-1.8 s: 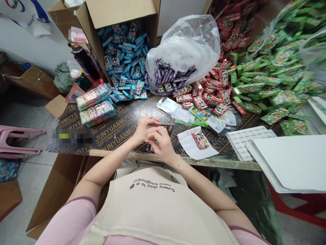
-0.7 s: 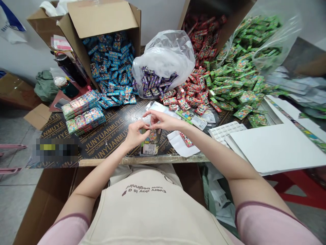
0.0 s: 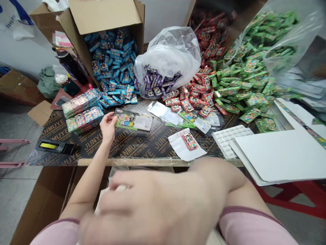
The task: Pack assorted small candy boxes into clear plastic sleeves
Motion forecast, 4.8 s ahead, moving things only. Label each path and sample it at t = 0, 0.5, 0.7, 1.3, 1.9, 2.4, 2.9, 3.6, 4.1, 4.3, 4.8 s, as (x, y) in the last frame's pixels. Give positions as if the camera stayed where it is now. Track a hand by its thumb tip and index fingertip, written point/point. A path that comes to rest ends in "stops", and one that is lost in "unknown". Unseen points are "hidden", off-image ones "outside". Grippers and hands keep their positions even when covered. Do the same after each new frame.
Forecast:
clear sleeve with printed card: (133, 122) (125, 124) (124, 125) (112, 140) (119, 142) (121, 142) (119, 141) (127, 136) (134, 138) stops
blue candy box: hidden hidden (134, 100) (144, 133) (143, 135) (151, 132) (151, 139) (146, 134) (148, 136) (147, 137) (148, 134)
purple candy box: hidden hidden hidden hidden hidden hidden hidden hidden (165, 91) (171, 90) (154, 125)
left hand: (119, 118)/(115, 115) (125, 129)/(120, 121) (138, 126)/(131, 114) (128, 140)/(125, 129) (136, 145)/(133, 123) (137, 148)/(138, 127) (132, 143)/(128, 124) (140, 143)/(139, 120) (145, 144)/(151, 132) (144, 145)/(149, 135) (145, 143)/(145, 125)

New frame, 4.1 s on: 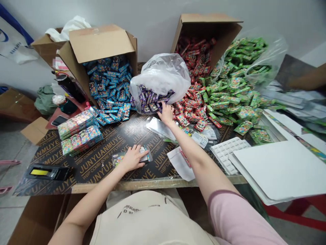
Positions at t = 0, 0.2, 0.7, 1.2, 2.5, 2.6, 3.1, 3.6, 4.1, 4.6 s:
clear sleeve with printed card: (131, 157) (130, 158) (130, 159) (131, 162) (125, 161) (126, 161) (133, 158) (130, 160) (126, 165) (127, 160)
purple candy box: (160, 107) (165, 106) (151, 143) (151, 143) (148, 156) (148, 157) (146, 153) hidden hidden hidden
red candy box: hidden hidden hidden hidden hidden hidden hidden (172, 124) (150, 152) (153, 151)
left hand: (143, 163)/(148, 150) (142, 164)/(146, 153) (143, 163)/(142, 144) (143, 166)/(141, 148) (139, 165)/(140, 144) (140, 166)/(142, 144) (144, 163)/(143, 141) (146, 162)/(147, 149) (149, 152)/(149, 153) (138, 170)/(137, 146)
right hand: (159, 110)/(162, 102) (162, 111)/(161, 105) (145, 150)/(143, 151) (144, 154)/(147, 155) (151, 161)/(144, 148) (150, 164)/(143, 150) (160, 136)/(162, 128) (175, 126)/(171, 122) (156, 145)/(152, 140) (154, 157)/(151, 144)

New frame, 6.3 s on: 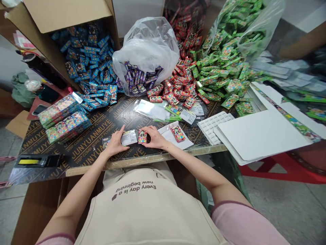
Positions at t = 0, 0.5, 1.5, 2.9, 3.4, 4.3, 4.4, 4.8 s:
clear sleeve with printed card: (121, 140) (124, 137) (126, 138) (125, 139) (122, 140) (128, 139) (127, 139) (134, 137)
green candy box: hidden hidden hidden (173, 112) (146, 133) (143, 134) (141, 133) (134, 121)
left hand: (128, 147)/(124, 125) (129, 144)/(124, 124) (132, 147)/(131, 125) (153, 130)/(151, 123) (139, 136)/(137, 131) (135, 147)/(128, 123) (134, 148)/(129, 123) (132, 131)/(133, 129)
right hand: (144, 143)/(140, 131) (141, 139)/(141, 125) (146, 142)/(139, 130) (173, 118)/(180, 103) (148, 141)/(145, 124) (145, 141)/(138, 124) (144, 143)/(136, 123) (138, 113)/(139, 113)

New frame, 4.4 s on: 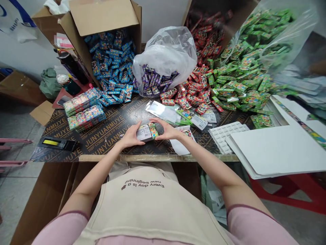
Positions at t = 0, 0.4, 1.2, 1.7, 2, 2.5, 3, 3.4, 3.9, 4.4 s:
clear sleeve with printed card: (139, 134) (148, 132) (148, 137) (148, 139) (147, 139) (150, 140) (152, 140) (150, 140) stops
green candy box: (153, 131) (148, 119) hidden hidden hidden hidden hidden hidden hidden hidden
left hand: (144, 144)/(141, 121) (145, 127)/(145, 126) (144, 121)/(144, 118) (148, 123)/(145, 121) (148, 124)/(145, 125) (152, 127)/(155, 127) (152, 126)/(155, 126) (152, 127)/(149, 128) (147, 129)/(145, 127) (150, 128)/(146, 128)
right hand: (155, 140)/(150, 121) (153, 111)/(153, 111) (156, 119)/(155, 116) (153, 122)/(153, 121) (152, 122)/(153, 123) (174, 123)/(171, 120) (176, 130)/(174, 132) (172, 120)/(173, 121) (146, 126)/(150, 126) (147, 125)/(148, 119)

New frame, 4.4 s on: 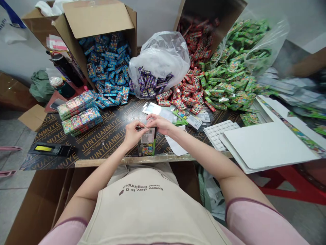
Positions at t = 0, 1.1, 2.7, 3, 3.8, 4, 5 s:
clear sleeve with printed card: (147, 142) (140, 132) (76, 116) stops
clear sleeve with printed card: hidden hidden hidden (143, 117) (142, 145) (139, 144) (141, 130)
left hand: (148, 129)/(145, 129) (141, 124)/(142, 115) (111, 118)/(105, 108) (137, 121)/(137, 116) (143, 135)/(153, 140) (143, 134)/(149, 133) (138, 126)/(134, 136)
right hand: (145, 126)/(146, 119) (178, 127)/(176, 128) unknown

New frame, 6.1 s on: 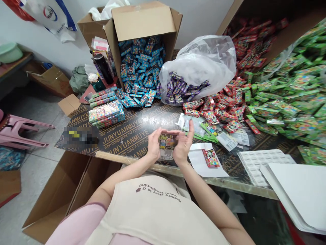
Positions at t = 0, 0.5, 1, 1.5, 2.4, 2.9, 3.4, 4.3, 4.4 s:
clear sleeve with printed card: (168, 145) (170, 149) (173, 152) (175, 153) (156, 144) (158, 146) (158, 147) (142, 134) (141, 133)
left hand: (159, 129)/(167, 132) (170, 139)/(172, 136) (174, 139)/(172, 140) (174, 142)/(172, 144) (152, 130)/(155, 129) (158, 134)/(159, 135) (161, 137)/(157, 137) (149, 145)/(149, 129) (152, 146)/(154, 127)
right hand: (178, 131)/(189, 120) (182, 135)/(190, 123) (182, 139)/(183, 128) (189, 146)/(196, 135) (163, 132)/(166, 124) (160, 129)/(164, 130) (158, 133)/(163, 133) (140, 105)/(141, 94) (144, 108)/(143, 100)

